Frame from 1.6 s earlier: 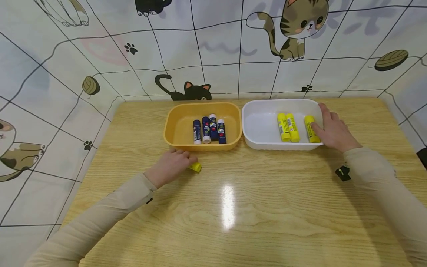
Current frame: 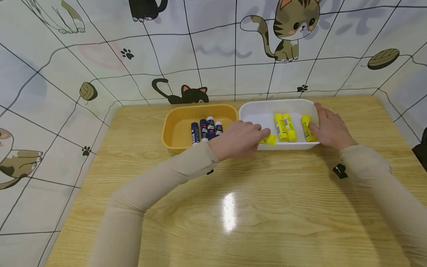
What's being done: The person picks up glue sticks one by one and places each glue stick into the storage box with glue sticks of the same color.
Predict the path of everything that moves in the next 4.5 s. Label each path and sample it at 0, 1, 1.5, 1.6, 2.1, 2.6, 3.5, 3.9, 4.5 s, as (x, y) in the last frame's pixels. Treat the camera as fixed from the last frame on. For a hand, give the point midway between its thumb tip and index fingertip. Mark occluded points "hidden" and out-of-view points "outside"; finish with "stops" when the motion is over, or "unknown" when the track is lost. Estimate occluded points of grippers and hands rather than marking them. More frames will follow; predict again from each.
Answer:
yellow glue stick: (267, 139) (279, 137) (274, 138) (274, 139) (260, 134) (245, 129) stops
left hand: (265, 140) (278, 132) (279, 135) (280, 134) (285, 134) (280, 137) (274, 182) (248, 181) (210, 154)

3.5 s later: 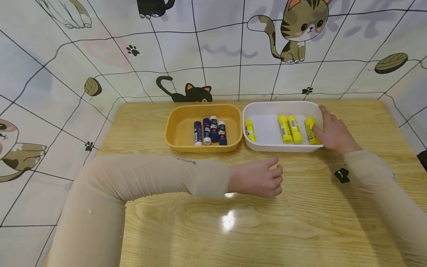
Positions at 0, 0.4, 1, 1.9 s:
left hand: (277, 184) (251, 182) (213, 154) unknown

